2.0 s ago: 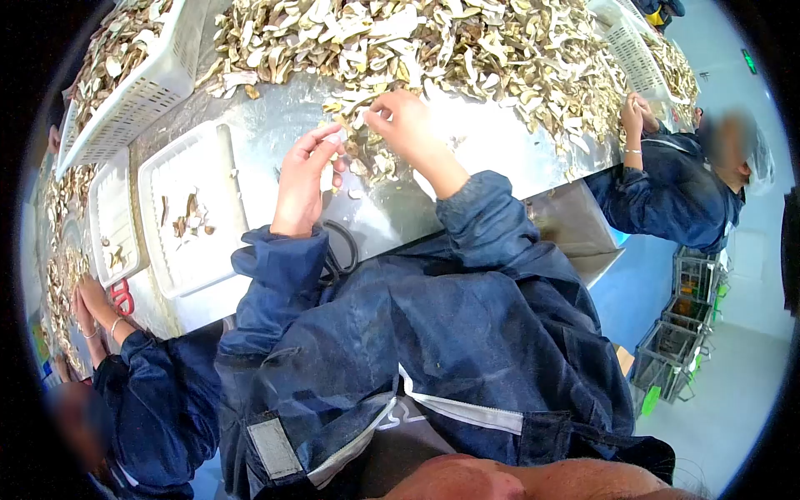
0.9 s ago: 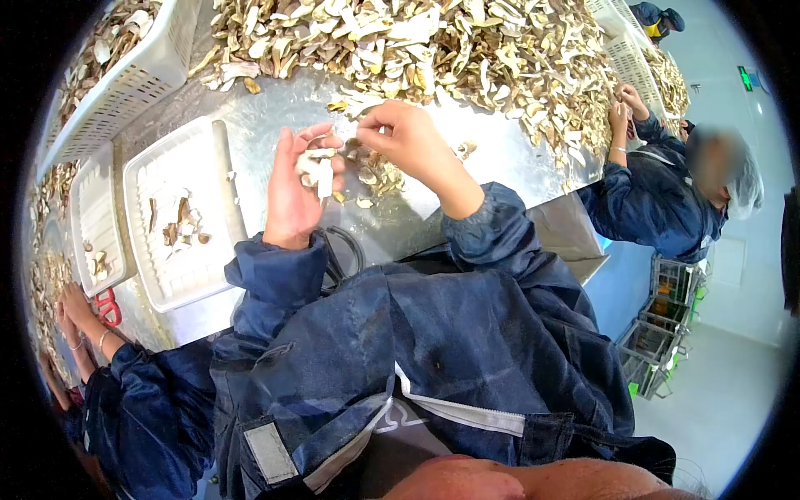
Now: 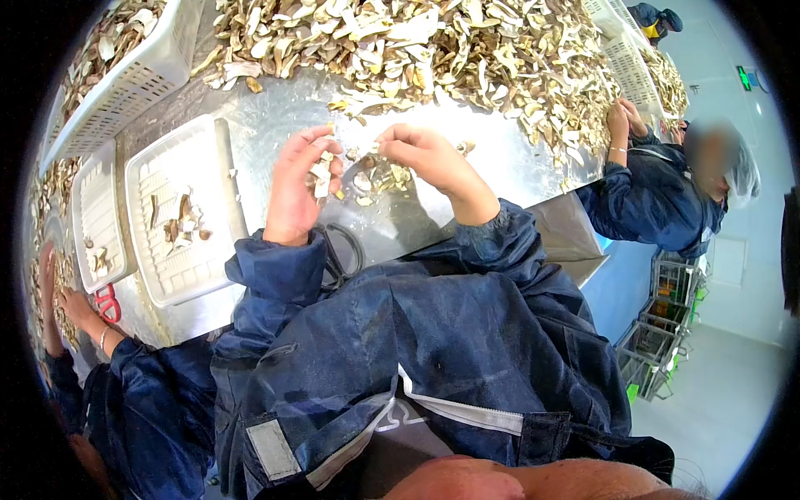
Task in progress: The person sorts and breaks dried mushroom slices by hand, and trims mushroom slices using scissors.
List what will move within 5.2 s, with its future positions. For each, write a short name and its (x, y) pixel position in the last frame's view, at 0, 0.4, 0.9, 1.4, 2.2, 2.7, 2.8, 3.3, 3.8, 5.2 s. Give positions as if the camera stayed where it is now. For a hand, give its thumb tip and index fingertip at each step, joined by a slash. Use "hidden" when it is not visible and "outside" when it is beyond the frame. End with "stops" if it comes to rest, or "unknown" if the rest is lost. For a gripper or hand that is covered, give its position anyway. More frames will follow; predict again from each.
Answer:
small white mushroom slice: (372, 149) (343, 151) (338, 150) (336, 148) hidden hidden hidden hidden hidden hidden
small pale mushroom piece: hidden hidden hidden hidden (380, 128) (372, 158) (371, 173) (381, 189) (327, 183) (313, 151)
left hand: (321, 140)/(332, 134) (338, 148)/(348, 144) (349, 152)/(350, 153) (344, 151)/(347, 152) (174, 195)/(166, 190) (373, 170)/(379, 170) (368, 175)/(373, 177) (388, 211)/(382, 218) (331, 192)/(336, 188) (310, 128)/(315, 119)
right hand: (383, 149)/(378, 153) (359, 153)/(357, 156) (355, 158)/(354, 158) (358, 156)/(354, 156) (378, 142)/(380, 142) (376, 189)/(379, 181) (381, 178)/(382, 172) (390, 203)/(390, 205) (403, 172)/(396, 158) (363, 147)/(367, 144)

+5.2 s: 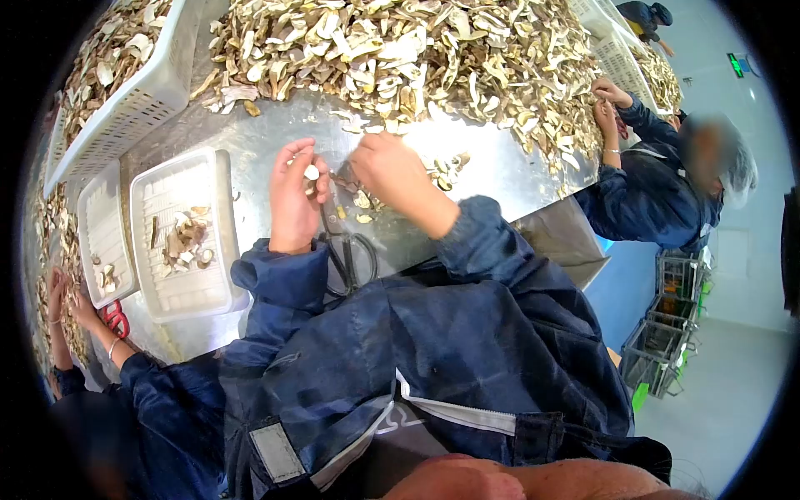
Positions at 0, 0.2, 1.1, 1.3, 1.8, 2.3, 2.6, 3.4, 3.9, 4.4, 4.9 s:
bunch of pale mushroom slices: hidden hidden (361, 185) (359, 196) (369, 187) (372, 188) (371, 188) (328, 172) (360, 182) (356, 192) (356, 193)
thin yellowish mushroom slice: hidden hidden (382, 156) (380, 182) (387, 176) (395, 175) (399, 178) hidden hidden hidden hidden
small white mushroom slice: hidden hidden hidden hidden hidden hidden hidden hidden hidden (414, 146) (382, 160)
left hand: (307, 151)/(312, 142) (318, 155)/(319, 140) (363, 155)/(375, 152) (370, 162)/(382, 162) (394, 183)/(396, 182) (396, 188)/(395, 193) (397, 187)/(397, 192) (328, 150)/(329, 142) (350, 151)/(372, 152) (363, 162)/(368, 155) (366, 161)/(371, 160)
right hand: (359, 167)/(363, 163) (401, 155)/(401, 151) (393, 175)/(401, 168) (384, 190)/(389, 179) (394, 172)/(396, 169) (399, 183)/(401, 183) (401, 179)/(397, 185) (378, 137)/(382, 136) (395, 139)/(399, 139) (417, 158)/(416, 139) (400, 159)/(399, 156)

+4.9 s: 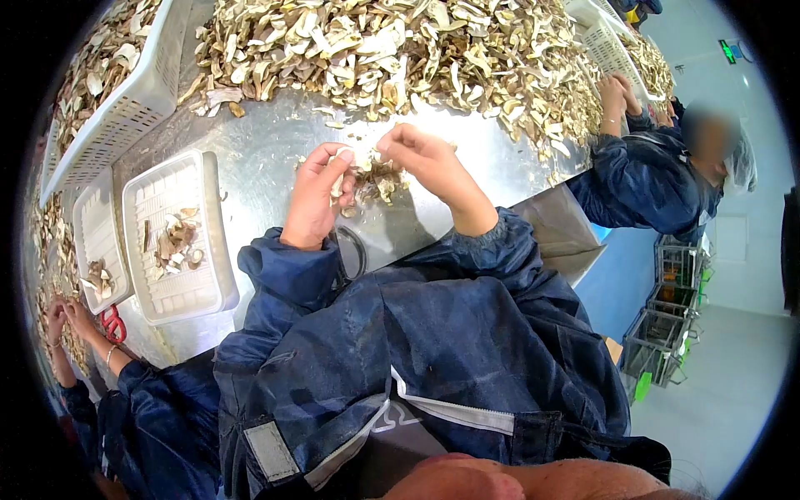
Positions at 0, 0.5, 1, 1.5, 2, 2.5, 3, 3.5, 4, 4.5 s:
bunch of pale mushroom slices: (338, 186) (341, 191) (354, 179) (351, 178) (346, 182) (347, 193) (341, 182) (185, 221) hidden hidden
left hand: (346, 154)/(351, 153) (351, 159)/(358, 152) (358, 159)/(365, 152) (357, 157)/(368, 151) (344, 152)/(358, 149) (356, 162)/(359, 162) (345, 155)/(350, 158) (169, 202)/(166, 200) (169, 230)/(140, 223) (290, 203)/(275, 180)
right hand: (380, 150)/(380, 148) (367, 170)/(371, 170) (401, 162)/(400, 158) (420, 120)/(429, 116) (413, 138)/(413, 136) (372, 160)/(372, 160) (374, 166)/(373, 155) (433, 157)/(438, 143) (431, 114)/(428, 92) (421, 111)/(412, 92)

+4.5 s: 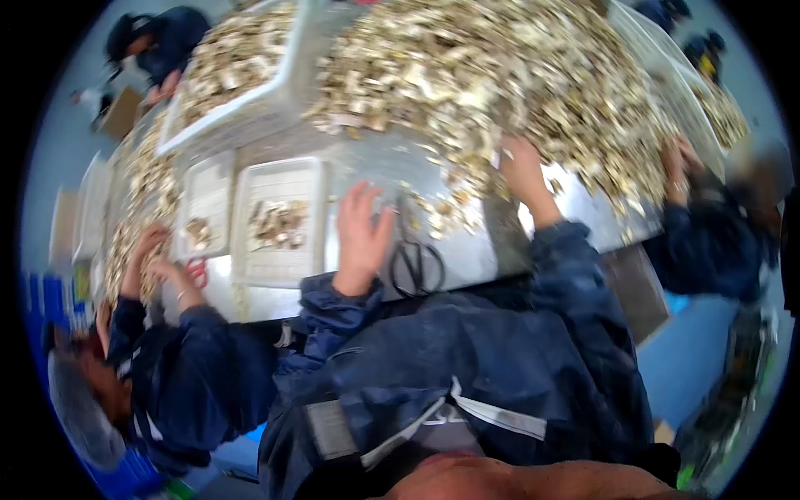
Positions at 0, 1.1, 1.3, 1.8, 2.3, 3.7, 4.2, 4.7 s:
curved white mushroom slice: hidden hidden hidden hidden (500, 179) (449, 235) (436, 247) (440, 250)
left hand: (388, 210)/(379, 191) (461, 238)/(464, 234) (463, 238)/(467, 234) (462, 240)/(465, 235) (458, 235)/(465, 229) (447, 212)/(466, 212) (435, 220)/(449, 218) (441, 220)/(455, 223)
right hand: (507, 158)/(500, 141) (510, 194)/(516, 186) (521, 196)/(523, 192) (529, 196)/(530, 187) (514, 175)/(517, 173) (493, 193)/(497, 202) (501, 156)/(509, 157) (486, 154)/(489, 146)

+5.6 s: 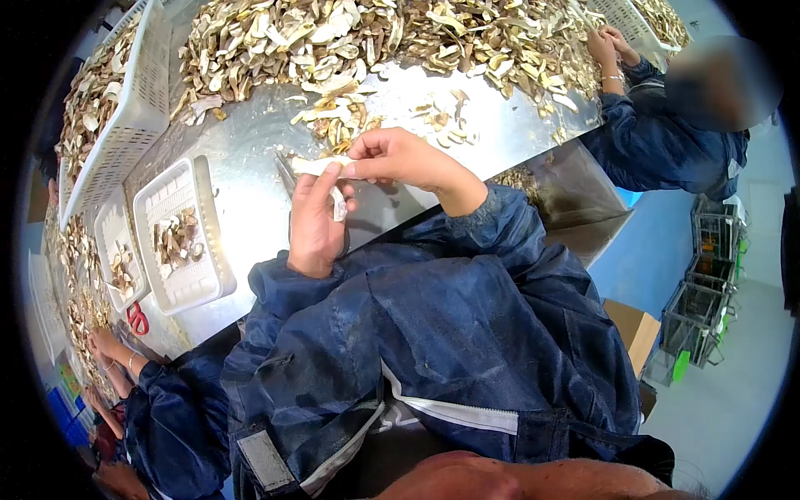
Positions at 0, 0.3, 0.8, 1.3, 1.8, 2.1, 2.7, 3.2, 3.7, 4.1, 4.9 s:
curved white mushroom slice: (339, 205) (341, 209) (323, 211) hidden hidden hidden hidden hidden hidden hidden hidden
long cream mushroom slice: (320, 165) (322, 173) (299, 176) hidden hidden hidden hidden hidden hidden hidden hidden
narrow white mushroom slice: (320, 115) (320, 115) (320, 115) (324, 114) (341, 148) (339, 175) hidden hidden hidden hidden hidden
left hand: (331, 166)/(336, 160) (340, 169)/(347, 167) (319, 174)/(320, 173) (170, 225)/(149, 220) (313, 178)/(320, 162) (334, 179)/(338, 176) (325, 181)/(330, 161) (323, 180)/(338, 175) (316, 181)/(327, 165) (311, 184)/(320, 166) (306, 181)/(318, 176)
right hand: (349, 169)/(352, 171) (350, 176)/(355, 178) (366, 161)/(363, 157) (344, 120)/(350, 111) (357, 154)/(354, 136) (351, 187)/(340, 174) (366, 128)/(373, 123) (353, 140)/(357, 133) (366, 125)/(365, 118) (357, 125)/(362, 122) (352, 149)/(349, 126)

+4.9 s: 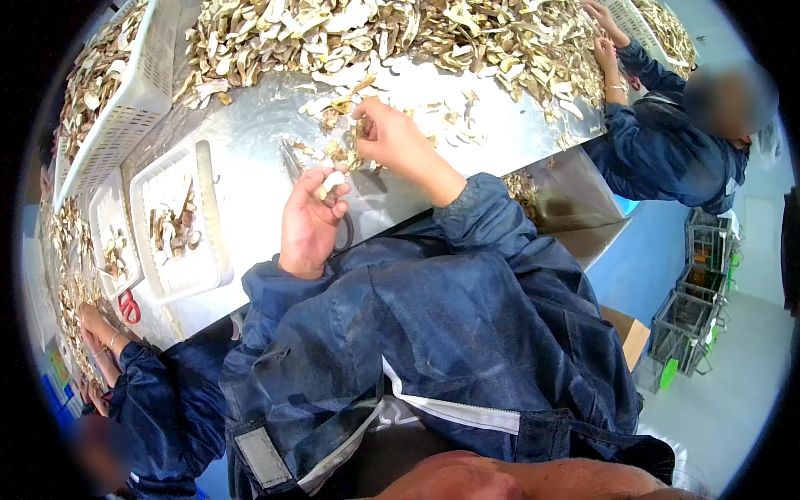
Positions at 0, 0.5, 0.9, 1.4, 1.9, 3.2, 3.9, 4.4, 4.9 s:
bunch of small mushroom bits: (330, 185) (342, 196) (345, 197) (334, 194) (312, 197) (333, 192) (319, 194) (320, 194) (325, 190)
yellow-brown mushroom slice: hidden hidden hidden hidden (344, 111) (331, 155) hidden hidden hidden
thin brown mushroom slice: hidden hidden hidden hidden hidden hidden (324, 131) (326, 130) (311, 158)
left hand: (314, 172)/(326, 167) (337, 167)/(343, 172) (338, 171)/(345, 176) (321, 171)/(336, 178) (293, 173)/(318, 177) (323, 164)/(330, 159) (301, 170)/(313, 161) (306, 171)/(313, 161) (315, 164)/(315, 152)
right hand: (361, 142)/(360, 118) (344, 177)/(335, 152) (344, 162)/(345, 164) (359, 147)/(354, 145) (347, 116)/(349, 103) (346, 151)/(337, 146) (348, 124)/(340, 118) (327, 140)/(332, 127) (332, 161)/(327, 146)

